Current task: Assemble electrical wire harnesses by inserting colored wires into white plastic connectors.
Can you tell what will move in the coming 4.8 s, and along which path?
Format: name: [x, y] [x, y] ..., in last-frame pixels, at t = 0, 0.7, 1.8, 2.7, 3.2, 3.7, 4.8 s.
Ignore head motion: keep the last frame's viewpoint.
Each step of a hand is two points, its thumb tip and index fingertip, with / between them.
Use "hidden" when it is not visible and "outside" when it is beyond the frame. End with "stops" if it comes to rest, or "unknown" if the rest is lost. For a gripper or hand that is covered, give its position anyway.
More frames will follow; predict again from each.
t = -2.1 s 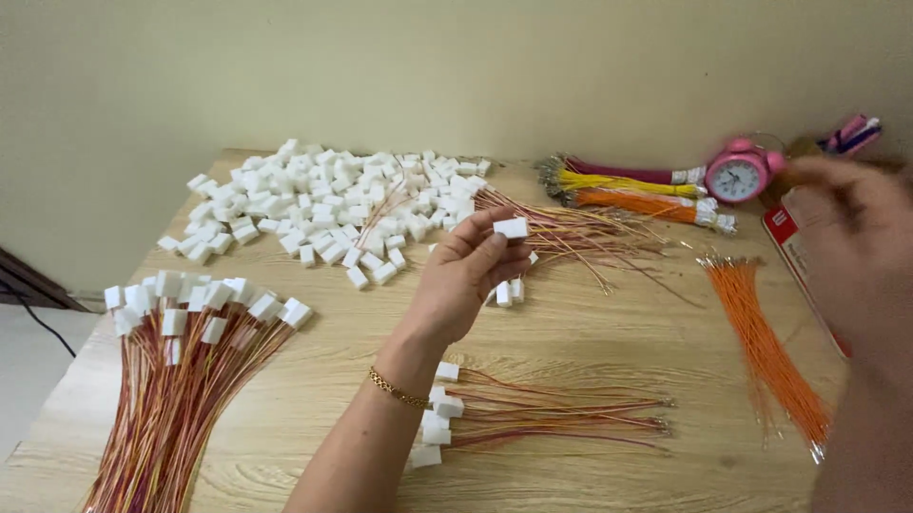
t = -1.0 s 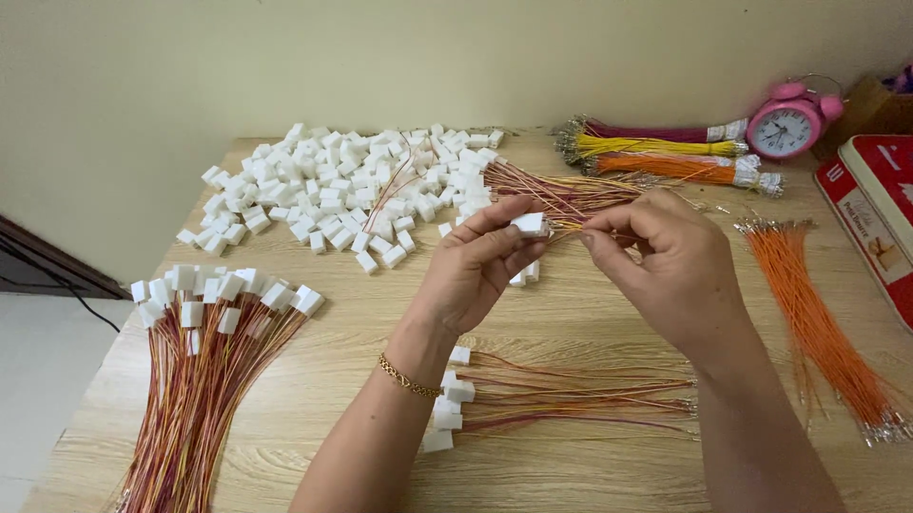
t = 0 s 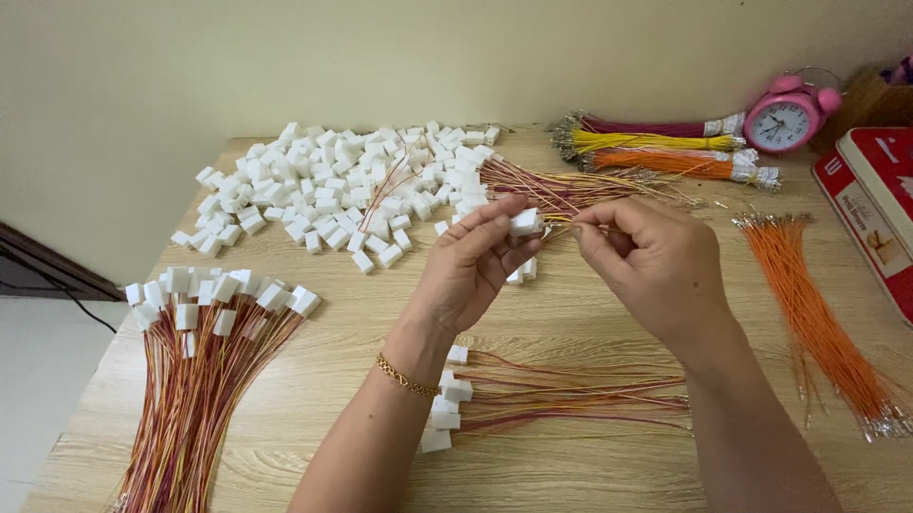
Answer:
white connector with attached wires: [525, 222] [527, 223] [462, 235] [458, 353] stops
white connector with attached wires: hidden hidden hidden hidden [469, 140] [413, 8] [517, 202]
orange wire with metal terminals: [602, 228] [594, 232] [575, 241] [574, 360] hidden hidden hidden
left hand: [504, 222]/[521, 199] [514, 224]/[521, 197] [458, 239]/[468, 213] [482, 150]/[488, 132] [480, 158]/[482, 146] [410, 67]/[416, 44] [495, 201]/[513, 183]
right hand: [584, 231]/[579, 219] [573, 226]/[575, 234] [638, 261]/[625, 249] [659, 272]/[654, 266] [662, 270]/[654, 266] [771, 234]/[771, 226] outside

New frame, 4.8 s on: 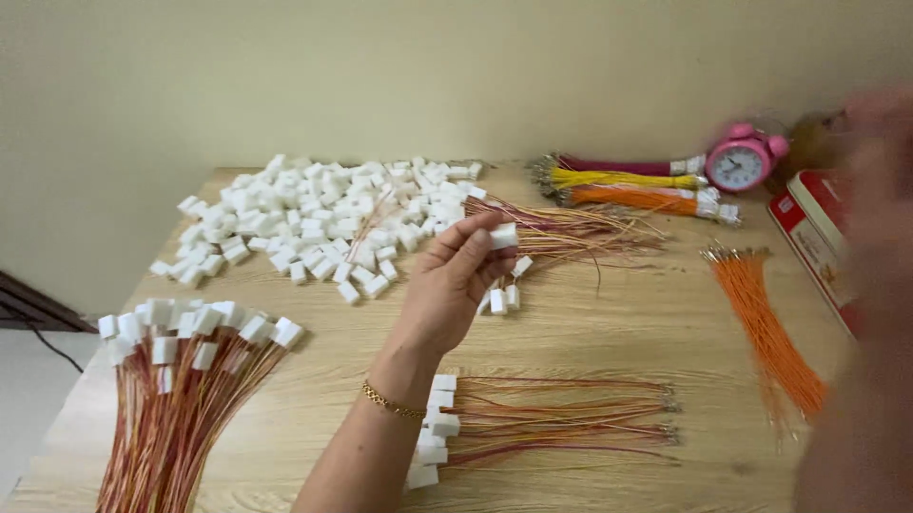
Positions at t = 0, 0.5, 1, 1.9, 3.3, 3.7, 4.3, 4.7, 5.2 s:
white connector with attached wires: [502, 235] [503, 243] [512, 245] [515, 250] [513, 254] [514, 255] [518, 257] [518, 258] [511, 253]
left hand: [481, 234]/[498, 218] [491, 245]/[505, 221] [497, 249]/[513, 226] [508, 252]/[513, 226] [502, 255]/[510, 224] [503, 256]/[512, 227] [506, 258]/[512, 230] [507, 255]/[513, 227] [494, 254]/[504, 233]
right hand: [877, 131]/[856, 110] [558, 258]/[556, 252] [562, 255]/[561, 256] [550, 255]/[553, 267] [567, 259]/[571, 271] [564, 258]/[568, 268] [555, 261]/[558, 274] [547, 263]/[550, 276] [569, 256]/[572, 259]

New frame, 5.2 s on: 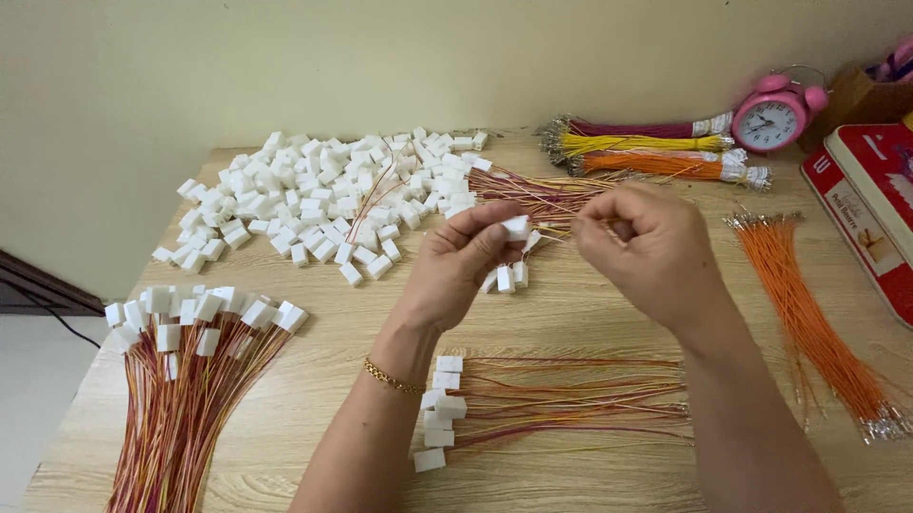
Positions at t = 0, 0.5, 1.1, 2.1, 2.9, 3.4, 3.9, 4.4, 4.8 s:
white connector with attached wires: [515, 228] [517, 230] [525, 234] [475, 223] [453, 344] stops
white connector with attached wires: hidden hidden hidden hidden hidden [475, 152] [492, 134] [490, 124] [422, 106]
orange wire with metal terminals: [599, 222] [586, 239] [579, 242] [581, 234] [574, 350] stops
left hand: [499, 230]/[509, 207] [495, 225]/[513, 205] [502, 230]/[521, 209] [460, 228]/[471, 204] [462, 204]/[471, 194] [475, 165]/[488, 158] [491, 137]/[502, 142] [489, 142]/[496, 143] [412, 114]/[416, 95]
right hand: [578, 230]/[582, 233] [569, 238]/[573, 241] [565, 236]/[565, 244] [613, 247]/[600, 244] [659, 291]/[651, 290] [655, 296]/[644, 293] [655, 289]/[648, 291] [748, 254]/[745, 241] [781, 233]/[786, 238]

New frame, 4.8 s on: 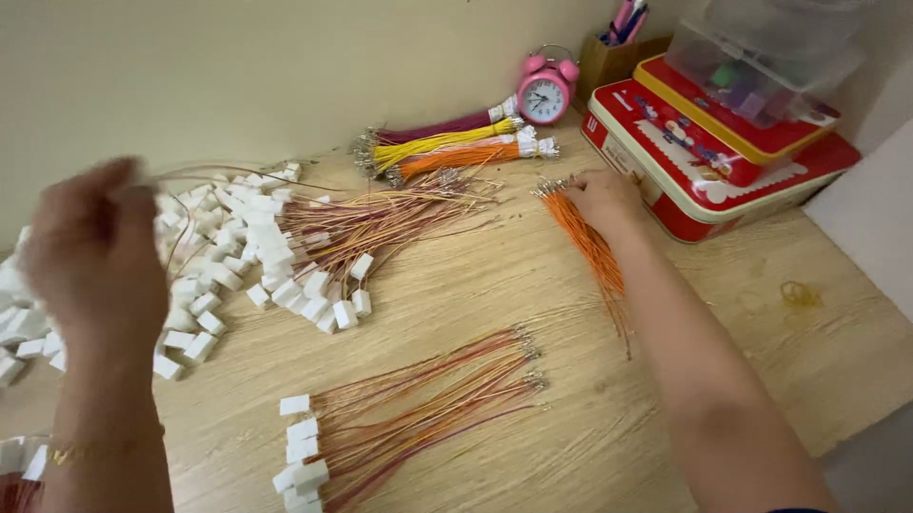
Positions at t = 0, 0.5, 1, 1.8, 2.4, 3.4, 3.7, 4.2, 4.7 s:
white connector with attached wires: [140, 178] [247, 251] [281, 272] [291, 274] [297, 278] [307, 278] [297, 279] [290, 369] [295, 414]
orange wire with metal terminals: hidden [611, 151] [379, 248] [376, 254] [371, 265] [365, 269] [366, 262] [425, 310] [439, 356]
left hand: [130, 190]/[125, 169] [224, 278]/[221, 244] [256, 282]/[271, 253] [262, 281]/[275, 253] [273, 283]/[285, 260] [285, 280]/[294, 256] [279, 279]/[285, 256] [281, 373]/[292, 357] [268, 298]/[261, 275]
right hand: [566, 192]/[573, 194] [605, 131]/[603, 121] [340, 267]/[334, 266] [330, 271]/[330, 267] [333, 272]/[329, 276] [325, 281]/[324, 287] [324, 280]/[326, 273] [474, 292]/[465, 287] [476, 286]/[473, 283]

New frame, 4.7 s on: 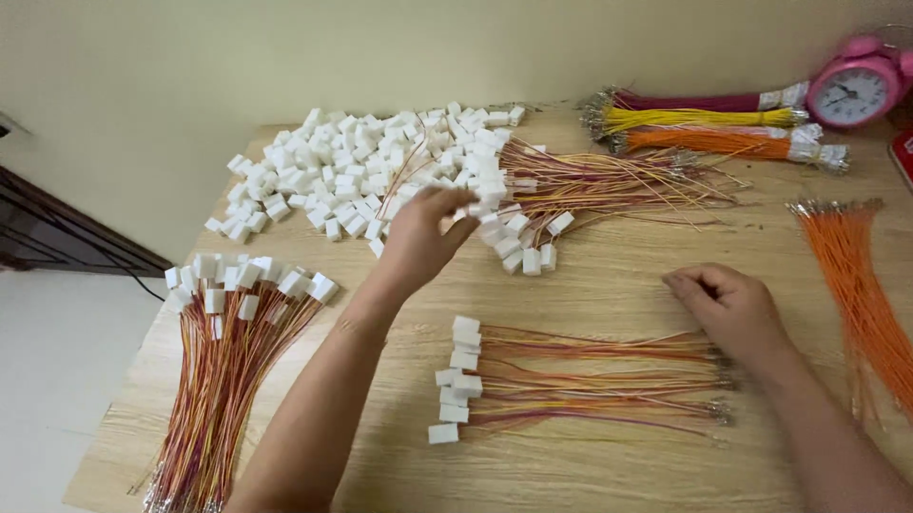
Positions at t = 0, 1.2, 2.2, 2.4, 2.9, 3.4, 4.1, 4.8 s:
white connector with attached wires: hidden [495, 138] [534, 152] [547, 141] outside [448, 188] [473, 200] [509, 222]
orange wire with metal terminals: hidden hidden hidden hidden hidden hidden outside [559, 232]
left hand: [474, 221]/[475, 199] [488, 141]/[488, 135] [537, 164]/[536, 162] [541, 160]/[546, 149] outside [432, 194]/[437, 160] [460, 211]/[471, 184] [496, 219]/[505, 195]
right hand: [675, 288]/[671, 283] [674, 287]/[667, 296] [672, 282]/[666, 287] [678, 280]/[672, 288] [823, 241]/[823, 229] [845, 227]/[870, 240] outside [543, 234]/[537, 228]

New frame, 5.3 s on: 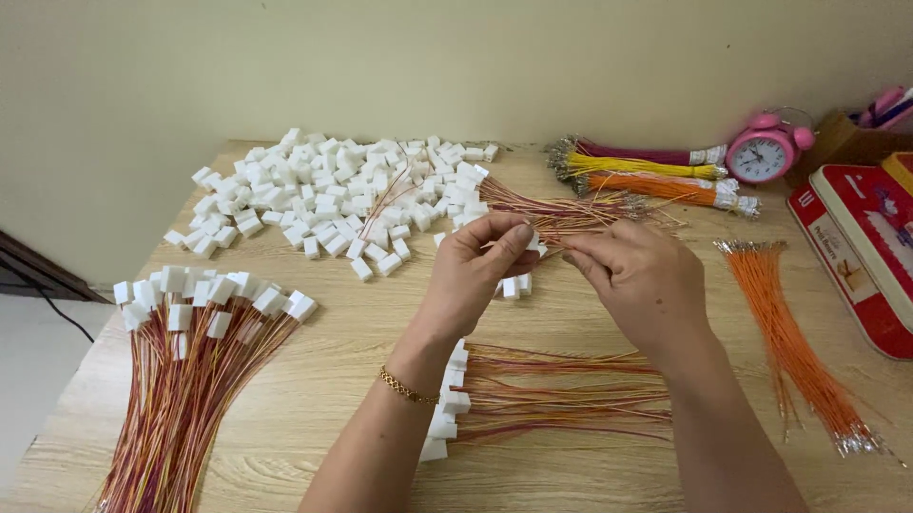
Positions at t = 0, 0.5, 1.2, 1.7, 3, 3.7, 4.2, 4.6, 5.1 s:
left hand: [526, 229]/[531, 222] [522, 231]/[523, 234] [505, 226]/[510, 236] [508, 228]/[515, 237] [509, 231]/[515, 236] [516, 236]/[523, 236] [496, 229]/[510, 208] [504, 229]/[517, 212] [511, 232]/[520, 217]

